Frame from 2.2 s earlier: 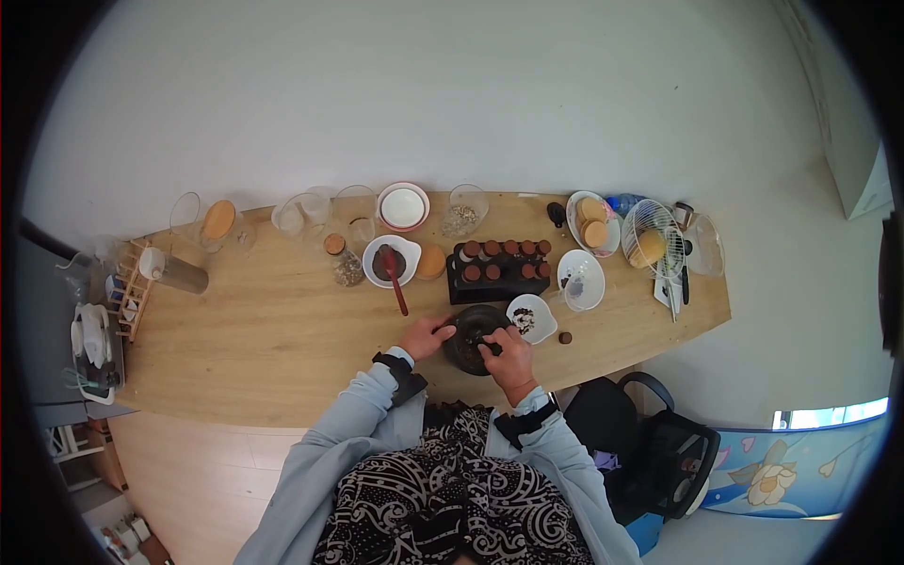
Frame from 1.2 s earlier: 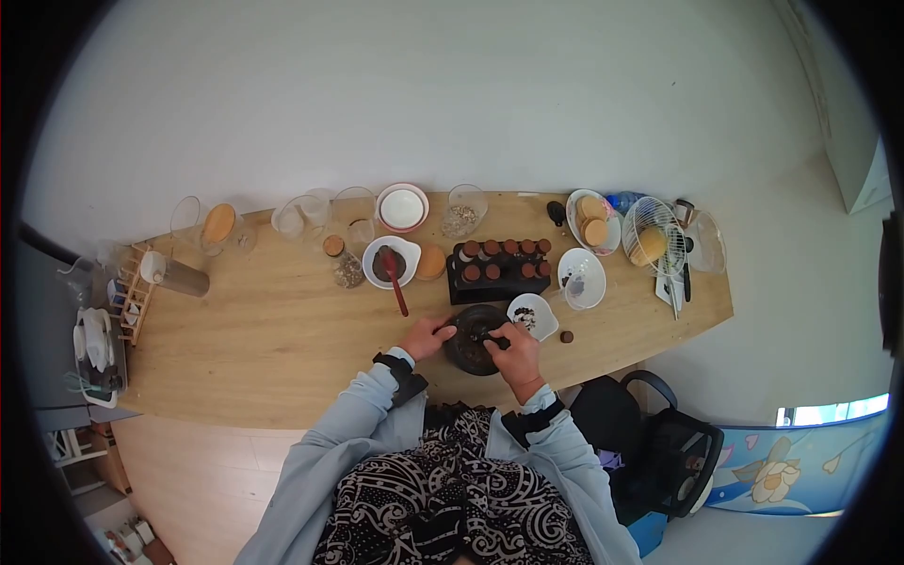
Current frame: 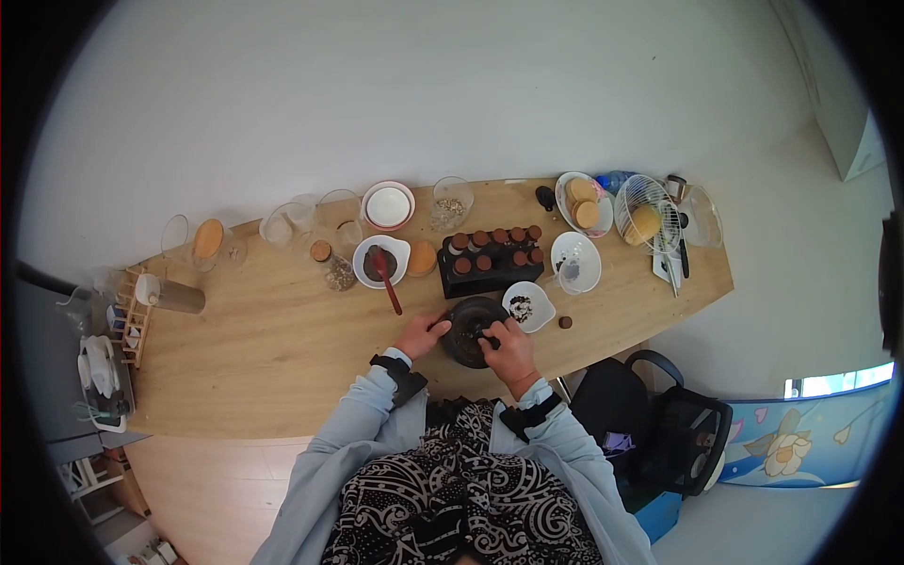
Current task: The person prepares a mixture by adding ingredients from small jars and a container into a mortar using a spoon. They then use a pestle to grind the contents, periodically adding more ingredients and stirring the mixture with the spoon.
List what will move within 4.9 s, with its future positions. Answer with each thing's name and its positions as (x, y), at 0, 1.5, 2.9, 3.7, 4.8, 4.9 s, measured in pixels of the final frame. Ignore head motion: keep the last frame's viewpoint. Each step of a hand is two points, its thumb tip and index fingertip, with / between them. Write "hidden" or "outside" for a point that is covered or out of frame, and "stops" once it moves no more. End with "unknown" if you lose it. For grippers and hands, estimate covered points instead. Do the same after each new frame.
dark stone pestle: (487, 336) (491, 333) (486, 335) (490, 335) (507, 342) (516, 336)
right hand: (484, 340)/(491, 333) (487, 340)/(496, 331) (485, 340)/(492, 331) (487, 341)/(494, 331) (503, 347)/(513, 340) (512, 342)/(523, 334)

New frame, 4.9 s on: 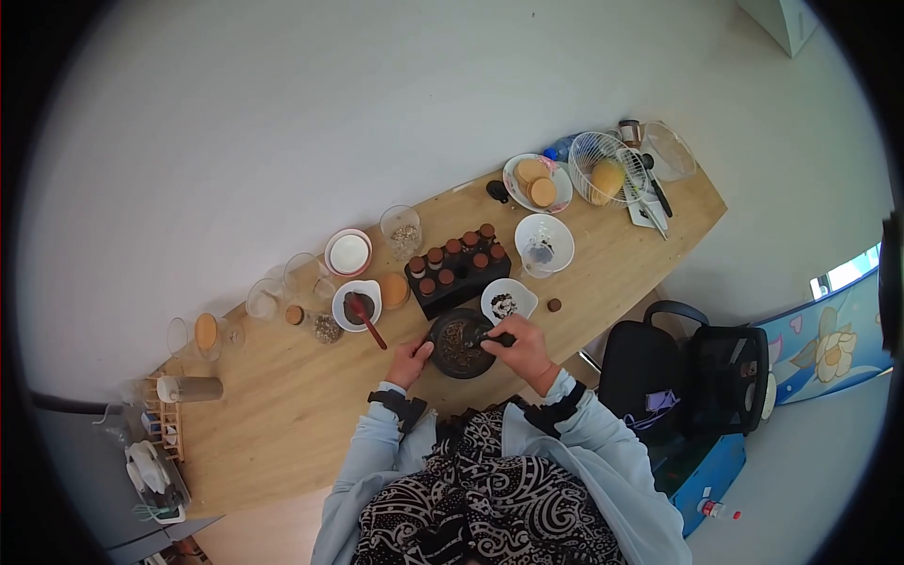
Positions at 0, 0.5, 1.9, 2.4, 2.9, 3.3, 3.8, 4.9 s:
dark stone pestle: (489, 338) (516, 304) (516, 306) (521, 317) (574, 256) (547, 237) (543, 240) (540, 241)
right hand: (487, 345)/(495, 334) (514, 312)/(528, 310) (519, 321)/(534, 299) (528, 323)/(535, 321) (575, 262)/(583, 265) (548, 247)/(561, 237) (551, 256)/(554, 239) (487, 314)/(488, 303)

